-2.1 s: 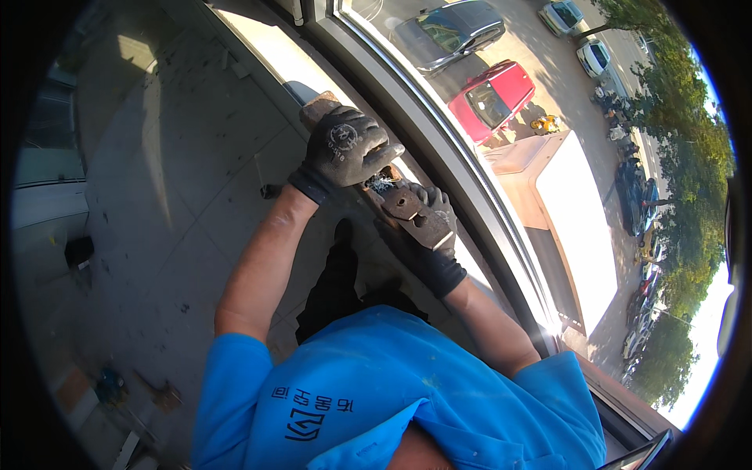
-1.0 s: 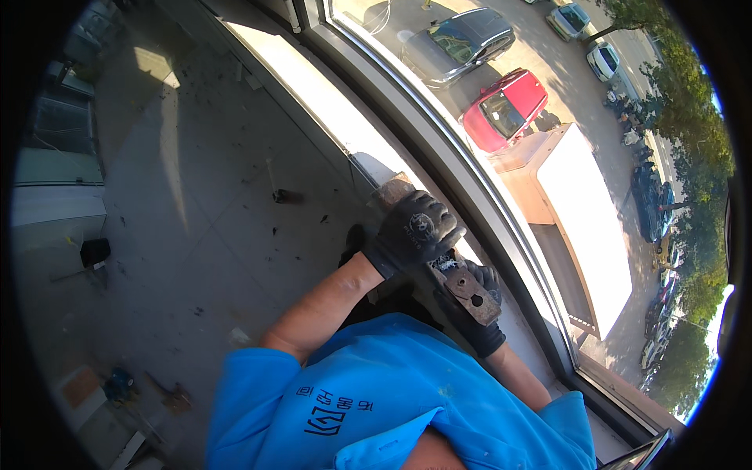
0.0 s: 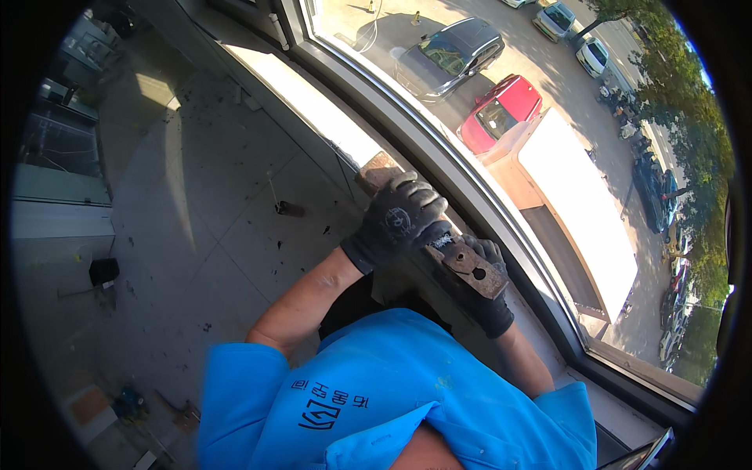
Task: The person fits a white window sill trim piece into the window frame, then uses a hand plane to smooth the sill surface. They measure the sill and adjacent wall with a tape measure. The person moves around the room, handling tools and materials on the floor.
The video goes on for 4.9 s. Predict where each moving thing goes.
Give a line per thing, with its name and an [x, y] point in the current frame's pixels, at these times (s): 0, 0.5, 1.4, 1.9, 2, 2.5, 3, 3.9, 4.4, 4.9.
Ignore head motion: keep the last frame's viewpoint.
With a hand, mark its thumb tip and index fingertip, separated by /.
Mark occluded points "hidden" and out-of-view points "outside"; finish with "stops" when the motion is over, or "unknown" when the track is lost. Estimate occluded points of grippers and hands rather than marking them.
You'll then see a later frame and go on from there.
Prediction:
wooden hand plane: [425, 223] [487, 300] [355, 160] [356, 160] [399, 200] [517, 340] [520, 346] [429, 249] [500, 323] [401, 210]
left hand: [441, 224]/[441, 203] [501, 315]/[501, 300] [379, 145]/[366, 143] [374, 152]/[379, 143] [412, 203]/[422, 186] [502, 355]/[529, 334] [510, 363]/[530, 344] [418, 272]/[444, 231] [492, 340]/[508, 319] [391, 228]/[408, 187]
right hand: [438, 270]/[457, 243] [486, 339]/[506, 317] [378, 201]/[392, 180] [380, 207]/[401, 185] [415, 246]/[438, 223] [512, 372]/[533, 356] [513, 378]/[532, 361] [446, 292]/[466, 263] [501, 360]/[519, 339] [420, 254]/[438, 228]

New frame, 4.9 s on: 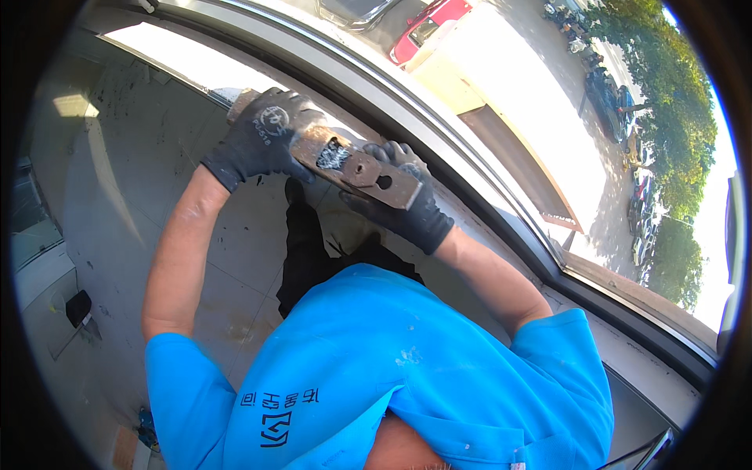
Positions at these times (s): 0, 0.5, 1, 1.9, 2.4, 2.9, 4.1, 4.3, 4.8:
wooden hand plane: [314, 143] [434, 223] [438, 230] [255, 98] [360, 146] [361, 155] [254, 103] [289, 128] [241, 90]
left hand: [307, 169]/[318, 111] [426, 250]/[442, 205] [437, 253]/[445, 221] [253, 126]/[262, 73] [256, 128]/[258, 104] [227, 125]/[223, 108] [277, 89]/[272, 87] [303, 107]/[296, 105] [262, 74]/[257, 72]
right hand: [350, 195]/[368, 156] [449, 267]/[471, 234] [454, 271]/[470, 241] [290, 137]/[307, 107] [379, 219]/[406, 176] [373, 224]/[399, 188] [281, 150]/[298, 124] [304, 168]/[322, 147] [267, 134]/[283, 110]

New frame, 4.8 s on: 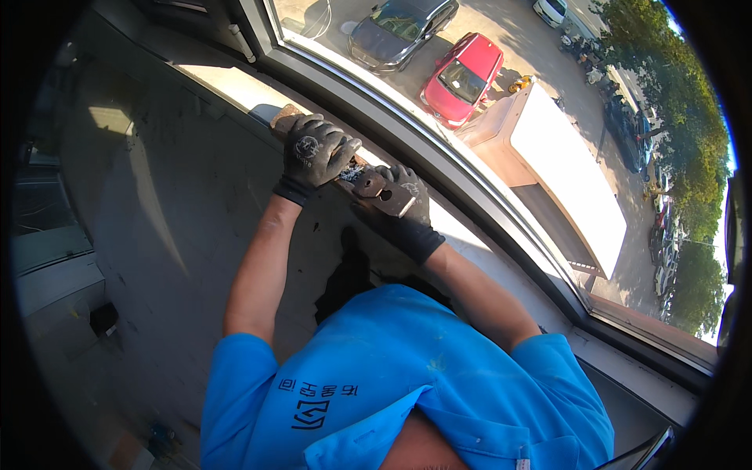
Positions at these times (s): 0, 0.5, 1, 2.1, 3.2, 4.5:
wooden hand plane: [331, 156] [335, 160] [456, 267] [472, 353] [435, 349] hidden
left hand: [353, 143]/[346, 140] [266, 127]/[257, 113] [347, 192]/[342, 155] [483, 301]/[502, 286] [418, 352]/[443, 326] [367, 256]/[371, 246]
right hand: [358, 202]/[371, 180] [372, 214]/[391, 184] [455, 324]/[482, 303] [453, 386]/[472, 380] [441, 374]/[455, 361] [392, 276]/[394, 263]

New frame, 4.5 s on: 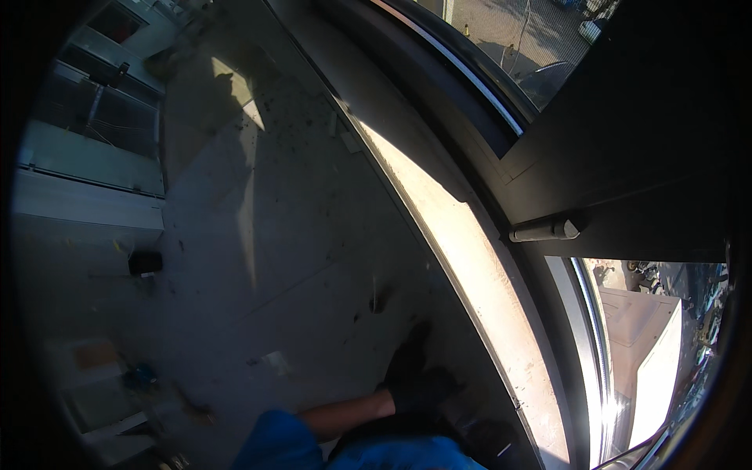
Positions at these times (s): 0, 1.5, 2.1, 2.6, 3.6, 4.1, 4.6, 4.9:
wooden hand plane: hidden [365, 297] [300, 250] [87, 286] [136, 337] [106, 362] [126, 369] [128, 383]
left hand: [454, 399]/[461, 386] [277, 287]/[275, 285] [254, 246]/[254, 245] [230, 342]/[231, 339] [226, 413]/[227, 411] [230, 428]/[237, 428] [207, 436]/[213, 437] [202, 448]/[207, 448]
right hand: [467, 431]/[476, 420] [352, 326]/[370, 316] [341, 310]/[349, 301] [212, 280]/[219, 282] [194, 305]/[201, 307] [141, 329]/[147, 329] [156, 332]/[159, 331] [155, 353]/[158, 352]

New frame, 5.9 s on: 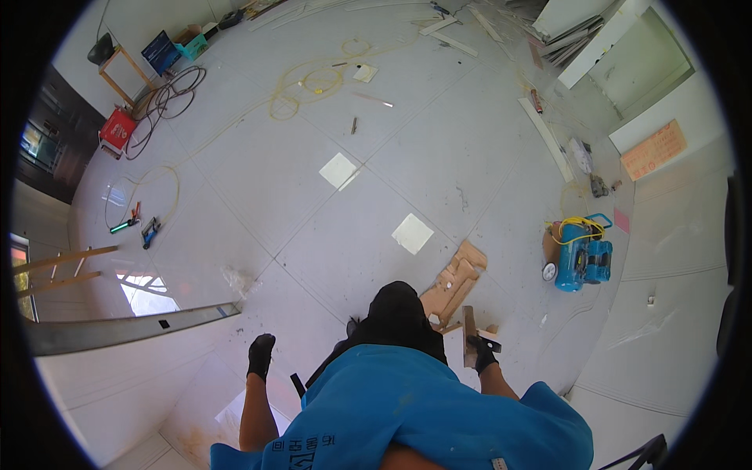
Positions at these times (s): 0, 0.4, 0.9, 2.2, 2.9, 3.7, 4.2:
wooden hand plane: [470, 336] [446, 213] [407, 94] [369, 78] stops
left hand: [274, 342]/[272, 338] [284, 306]/[284, 309] [312, 174]/[309, 179] [377, 126]/[370, 129] [368, 135]/[362, 140] [352, 163]/[357, 173] [367, 211]/[374, 217]
right hand: [469, 337]/[467, 336] [448, 232]/[447, 234] [418, 117]/[421, 126] [371, 97]/[380, 97] [401, 95]/[404, 101] [362, 84]/[365, 87] unknown

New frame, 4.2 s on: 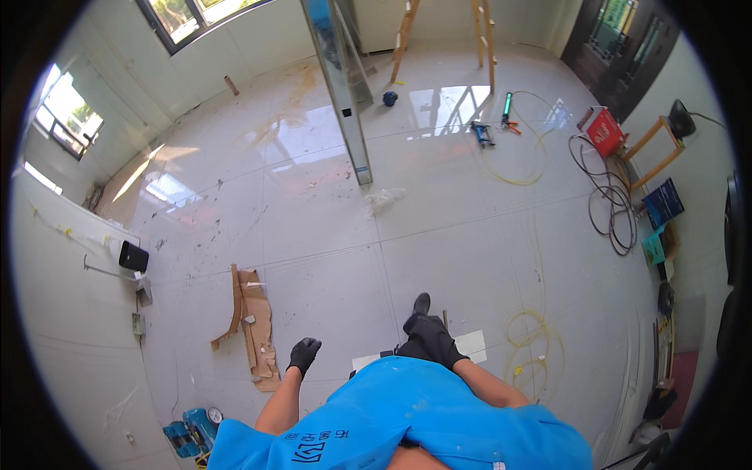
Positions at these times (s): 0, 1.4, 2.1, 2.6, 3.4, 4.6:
left hand: [320, 342]/[317, 344] [422, 339]/[421, 340] [522, 309]/[520, 312] [534, 274]/[531, 278] [591, 316]/[587, 311] [401, 417]/[398, 419]

